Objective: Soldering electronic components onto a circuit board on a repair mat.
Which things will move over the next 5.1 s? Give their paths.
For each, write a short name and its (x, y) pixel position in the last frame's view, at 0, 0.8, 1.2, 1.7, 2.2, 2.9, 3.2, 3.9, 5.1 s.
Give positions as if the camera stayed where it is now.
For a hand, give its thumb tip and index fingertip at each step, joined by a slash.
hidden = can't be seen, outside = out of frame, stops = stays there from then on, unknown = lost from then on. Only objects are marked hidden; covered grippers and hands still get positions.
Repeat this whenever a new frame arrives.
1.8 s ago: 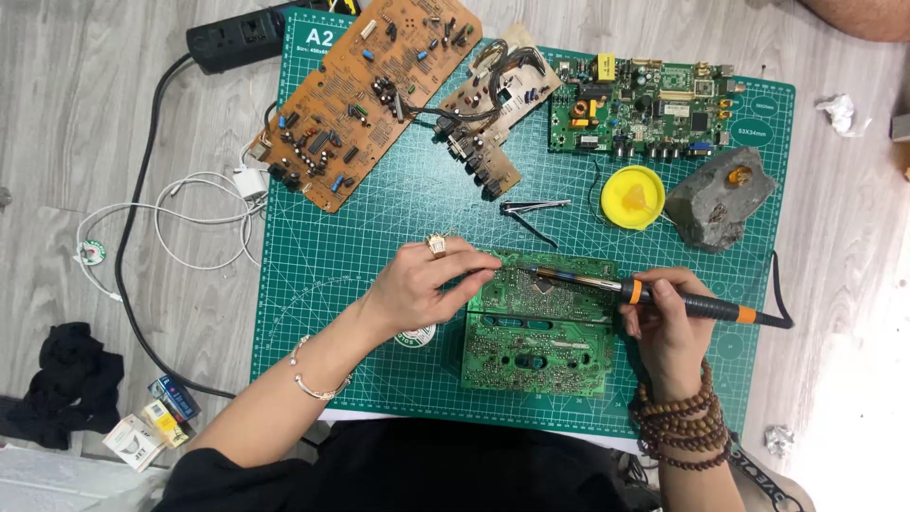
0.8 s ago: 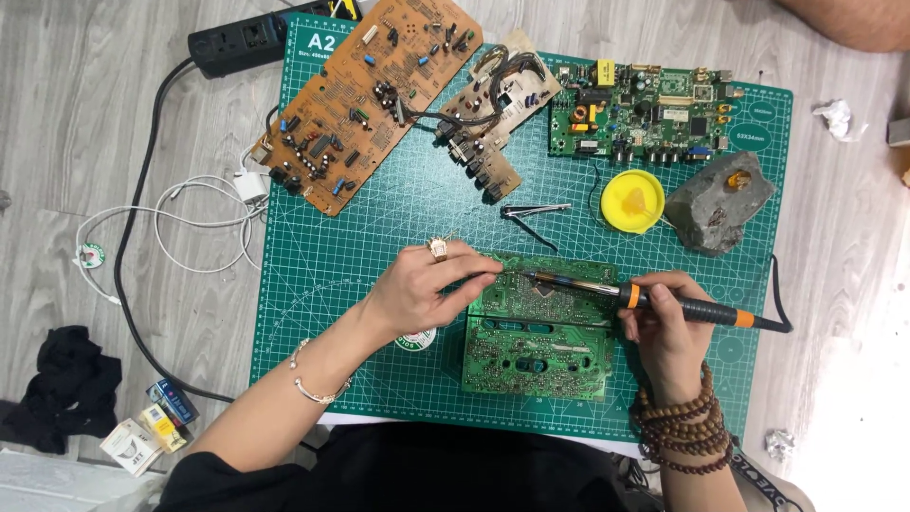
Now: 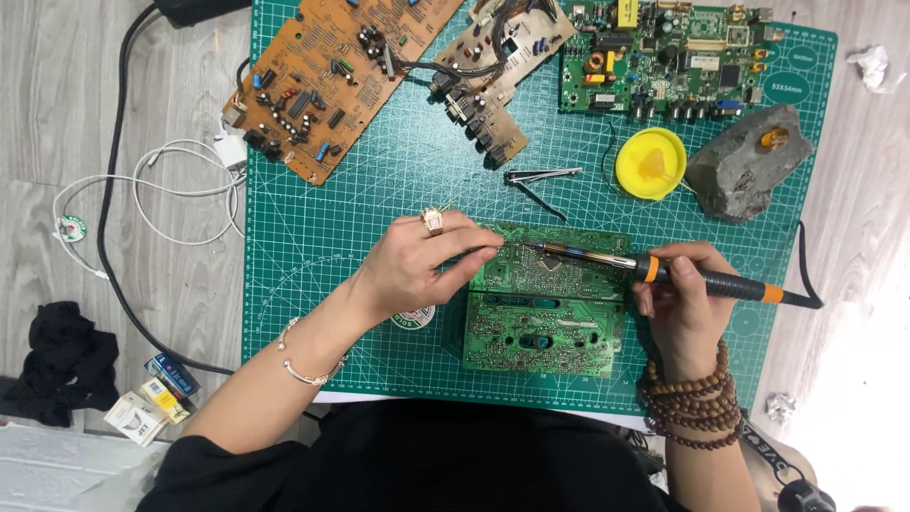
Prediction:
black tweezers: (481, 249) (479, 240) (479, 239) (480, 238) (487, 229) (486, 231) (483, 227) (486, 232) (490, 234)
left hand: (489, 250)/(500, 245) (484, 242)/(497, 229) stops
right hand: (685, 258)/(661, 253) (680, 258)/(662, 253) (680, 256)/(662, 251) (680, 254)/(661, 253) (674, 264)/(659, 260) (672, 265)/(658, 263) (673, 262)/(661, 261) (668, 264)/(659, 260) (660, 259)/(650, 258)

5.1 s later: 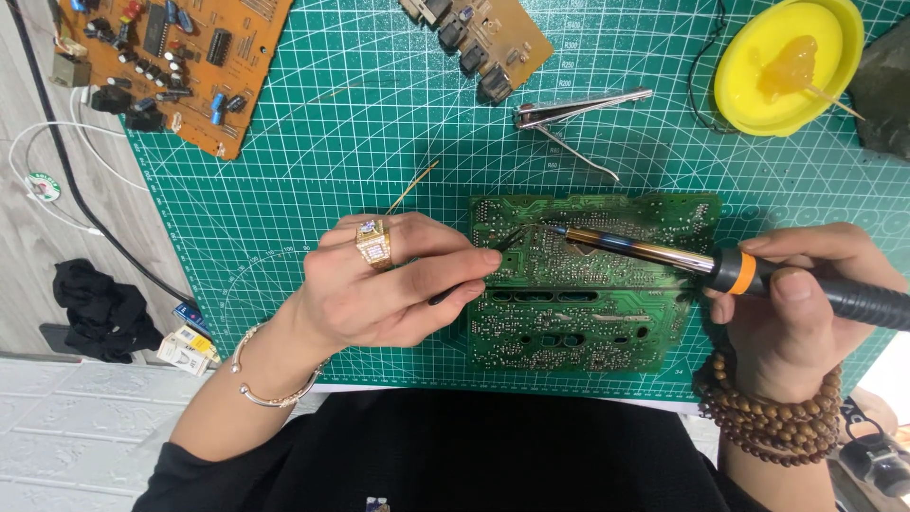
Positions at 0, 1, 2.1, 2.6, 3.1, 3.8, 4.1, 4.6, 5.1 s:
black and orange soldering iron: (744, 273) (745, 268) (755, 266) (748, 259) (750, 258) (749, 256) (752, 256) stops
right hand: (787, 271)/(766, 250) (790, 265)/(770, 246) (804, 261)/(779, 242) (798, 253)/(774, 235) (798, 251)/(775, 233) (798, 252)/(776, 233) (800, 248)/(776, 231) (804, 248)/(786, 230) (807, 252)/(787, 236)

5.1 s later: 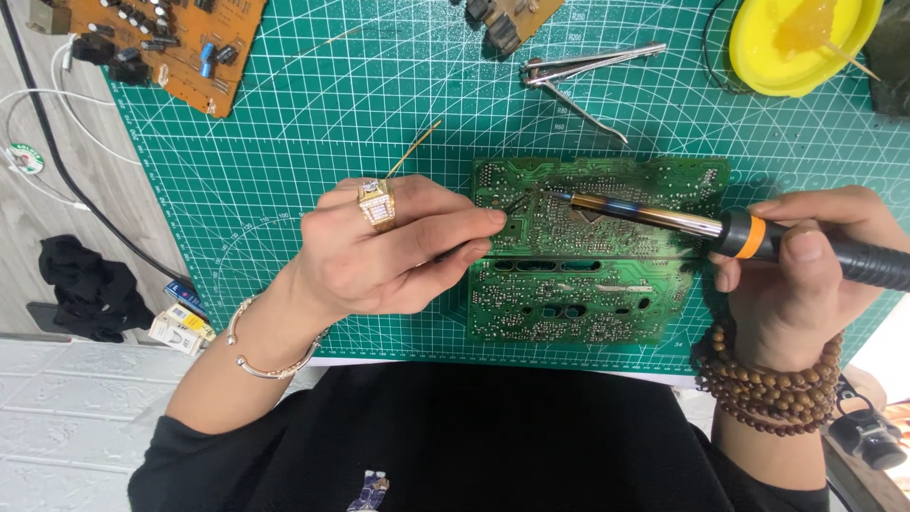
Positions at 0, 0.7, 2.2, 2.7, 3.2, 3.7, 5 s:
black and orange soldering iron: (754, 238) (757, 239) (755, 232) (756, 231) (754, 226) (750, 222) (745, 219)
black tweezers: (486, 226) (486, 225) (475, 219) (476, 216) (478, 217) (477, 214) (471, 209)
left hand: (484, 232)/(494, 221) (482, 230)/(492, 219) (476, 221)/(485, 209) (476, 216)/(485, 208) (480, 216)/(493, 209) (479, 214)/(489, 206) (470, 209)/(483, 200)
right hand: (804, 229)/(783, 216) (808, 232)/(788, 217) (804, 225)/(785, 209) (806, 222)/(787, 207) (807, 216)/(777, 203) (799, 213)/(776, 201) (797, 209)/(769, 195)

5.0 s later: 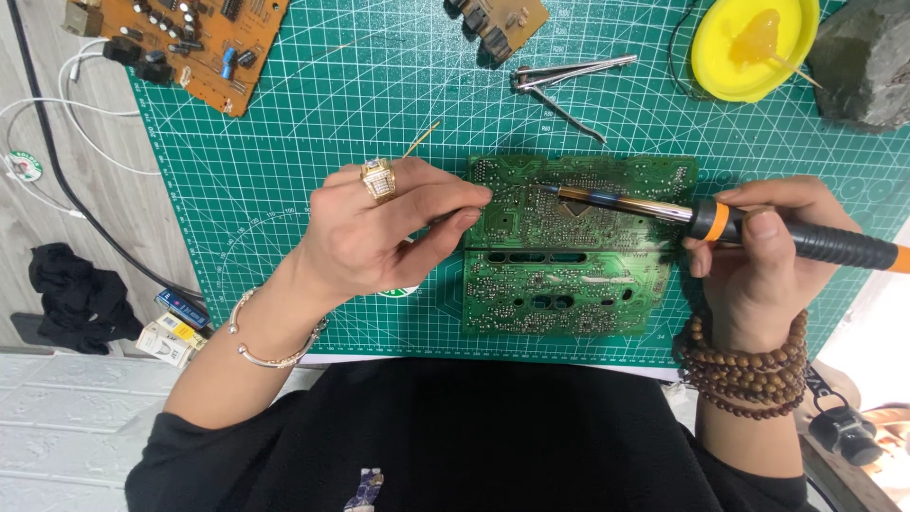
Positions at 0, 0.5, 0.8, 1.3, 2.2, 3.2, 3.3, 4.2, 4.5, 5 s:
black tweezers: (471, 205) (471, 206) (465, 201) (473, 208) (473, 209) (474, 207) (471, 209) (456, 240) (456, 241) (461, 248)
left hand: (470, 206)/(482, 195) (473, 207)/(482, 195) (466, 201)/(478, 190) (475, 210)/(487, 197) (475, 210)/(487, 202) (478, 210)/(487, 197) (476, 215)/(486, 202) (463, 244)/(481, 236) (459, 248)/(477, 238) (460, 257)/(478, 247)

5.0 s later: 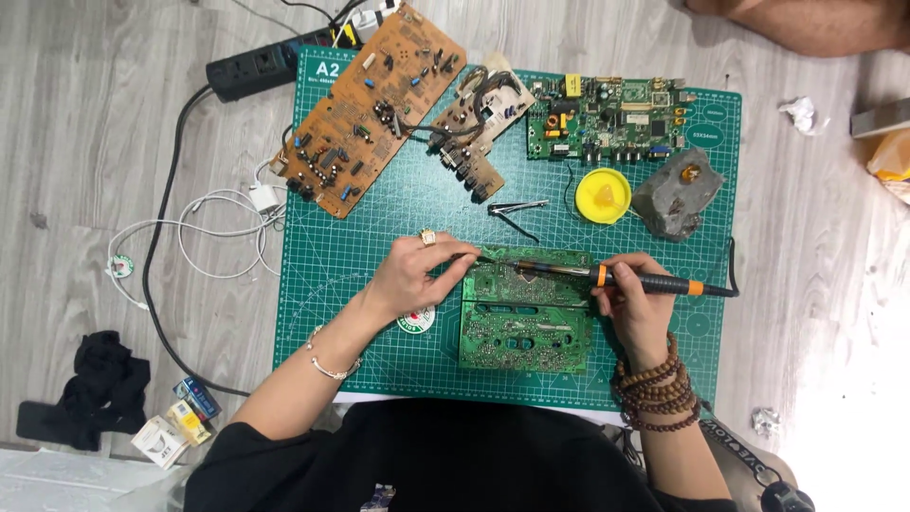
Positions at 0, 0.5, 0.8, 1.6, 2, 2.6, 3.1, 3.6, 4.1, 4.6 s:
black and orange soldering iron: (603, 274) (606, 278) (615, 302) (624, 315) (627, 315) (631, 303) (631, 301) (629, 304) stops
black tweezers: (469, 255) (470, 260) (461, 281) (436, 293) (436, 282) (441, 277) (439, 275) (442, 271) (447, 272) (452, 270)
left hand: (469, 258)/(478, 256) (470, 262)/(477, 264) (456, 272)/(460, 278) (425, 270)/(438, 285) (428, 263)/(441, 277) (431, 254)/(442, 268) (431, 252)/(442, 268) (431, 251)/(442, 267) (437, 252)/(448, 263) (439, 246)/(450, 260)
right hand: (621, 263)/(607, 262) (627, 267)/(613, 265) (642, 291)/(625, 290) (649, 307)/(632, 306) (654, 307)/(635, 306) (657, 298)/(639, 294) (658, 296)/(640, 290) (656, 299)/(637, 295) stops

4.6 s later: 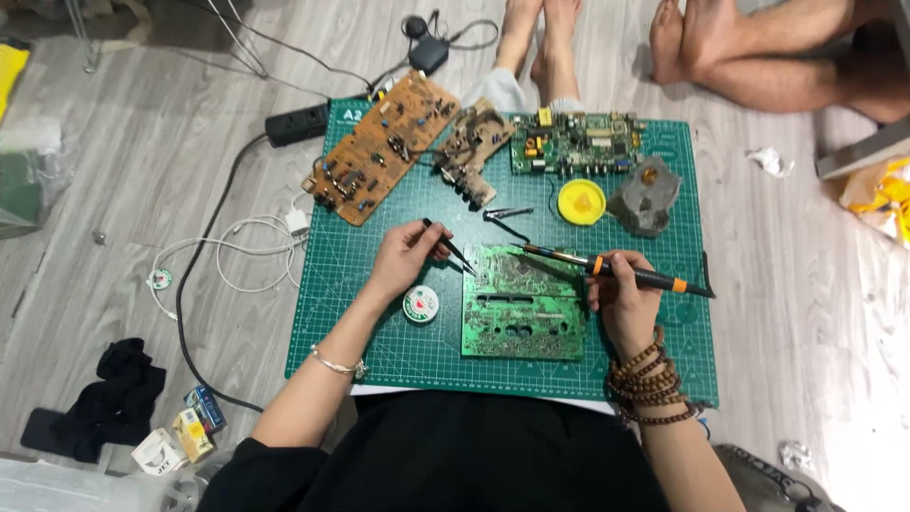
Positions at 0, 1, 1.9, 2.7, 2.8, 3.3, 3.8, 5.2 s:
black and orange soldering iron: (599, 266) (601, 248) (589, 250) stops
black tweezers: (449, 246) (451, 245) (468, 224) (463, 226) (463, 226) (465, 227) stops
left hand: (438, 225)/(448, 240) (440, 229)/(450, 239) (466, 210)/(466, 240) (461, 211)/(470, 220) (461, 211)/(470, 220) (465, 214)/(473, 225) stops
right hand: (621, 256)/(607, 258) (616, 236)/(602, 238) (603, 237)/(587, 238) stops

